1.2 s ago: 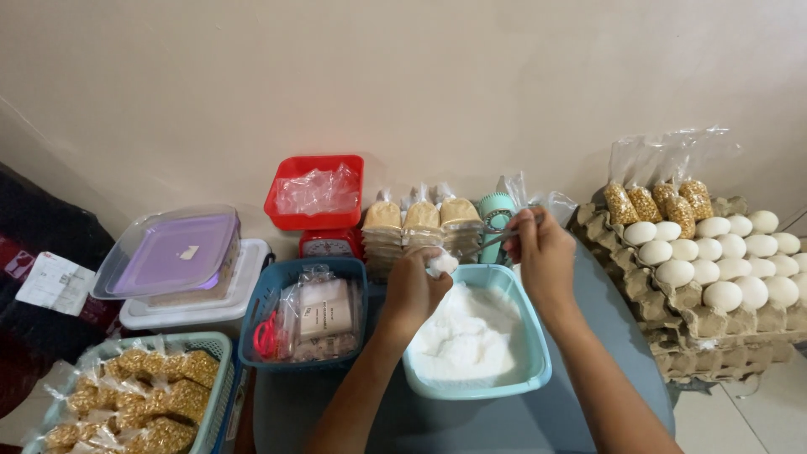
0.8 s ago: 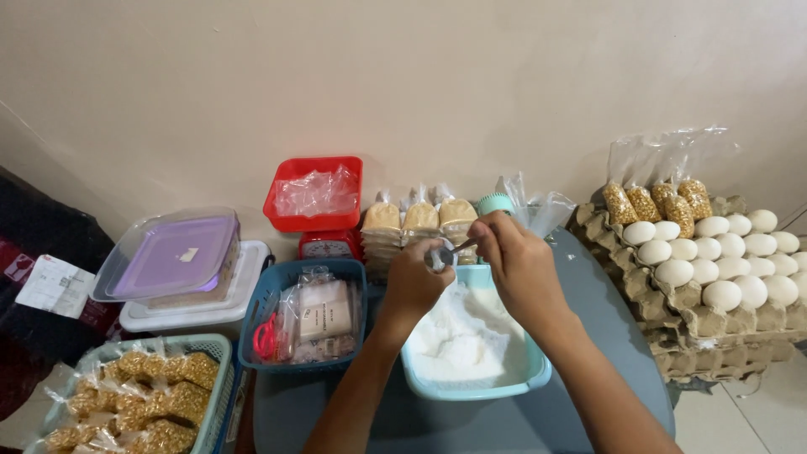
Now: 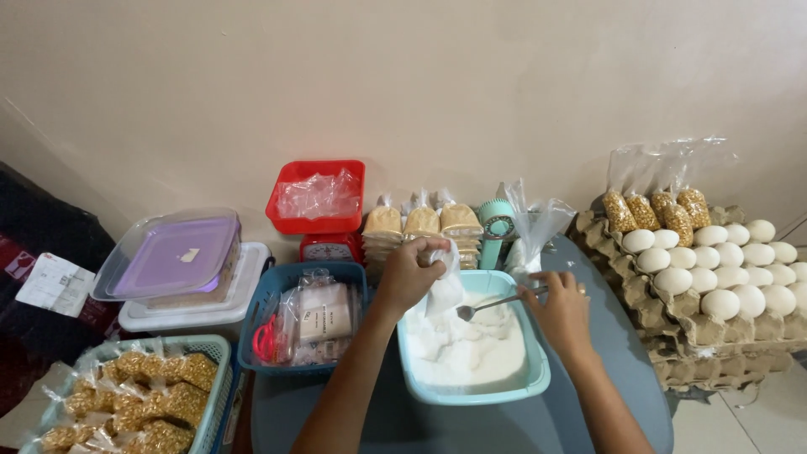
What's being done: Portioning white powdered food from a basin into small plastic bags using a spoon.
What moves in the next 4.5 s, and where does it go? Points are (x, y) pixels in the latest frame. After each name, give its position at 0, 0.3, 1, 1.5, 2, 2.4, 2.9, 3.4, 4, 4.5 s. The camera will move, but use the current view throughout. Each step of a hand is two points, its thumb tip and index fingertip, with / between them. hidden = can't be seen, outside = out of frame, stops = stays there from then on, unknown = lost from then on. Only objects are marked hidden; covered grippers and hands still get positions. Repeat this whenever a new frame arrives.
metal spoon: (502, 300) (528, 292) stops
small plastic bag of white powder: (444, 284) (459, 281) (468, 275) (466, 275) (468, 280) (466, 280) (465, 285) (466, 285) (472, 290) (465, 291)
left hand: (444, 267)/(451, 245) (451, 261)/(464, 242) (481, 264)/(455, 222) (469, 248)/(485, 241) (478, 260)/(488, 269) (481, 266)/(480, 257) (472, 251)/(481, 261) (470, 261)/(480, 278) (481, 270)/(487, 287) (466, 258)/(477, 274)
right hand: (524, 289)/(531, 278) (451, 316)/(459, 263) (446, 302)/(452, 286) (448, 306)/(449, 283) (452, 308)/(450, 285) (454, 308)/(455, 309) (458, 304)/(449, 288) (454, 308)/(446, 286) (454, 322)/(450, 297) (464, 291)/(456, 287)

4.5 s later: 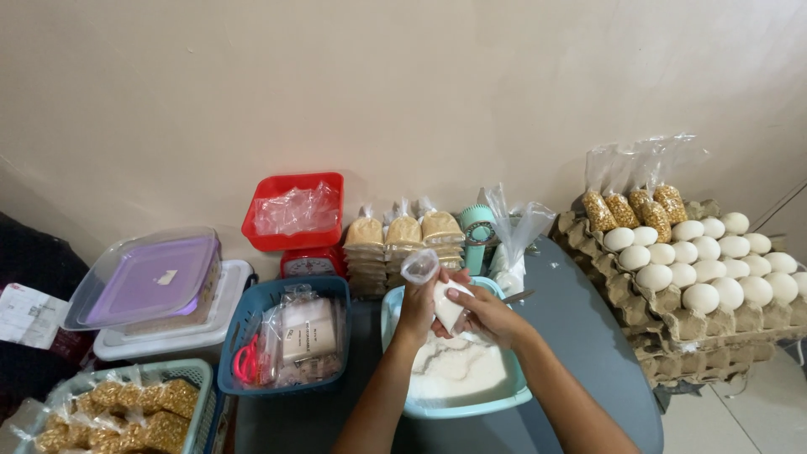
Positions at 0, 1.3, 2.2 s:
small plastic bag of white powder: (448, 299) (440, 286) (436, 265)
left hand: (446, 266)/(457, 282) (423, 260)/(443, 266) (428, 245)/(448, 252)
right hand: (447, 298)/(440, 295) (433, 283)/(430, 283) (453, 237)/(437, 244)

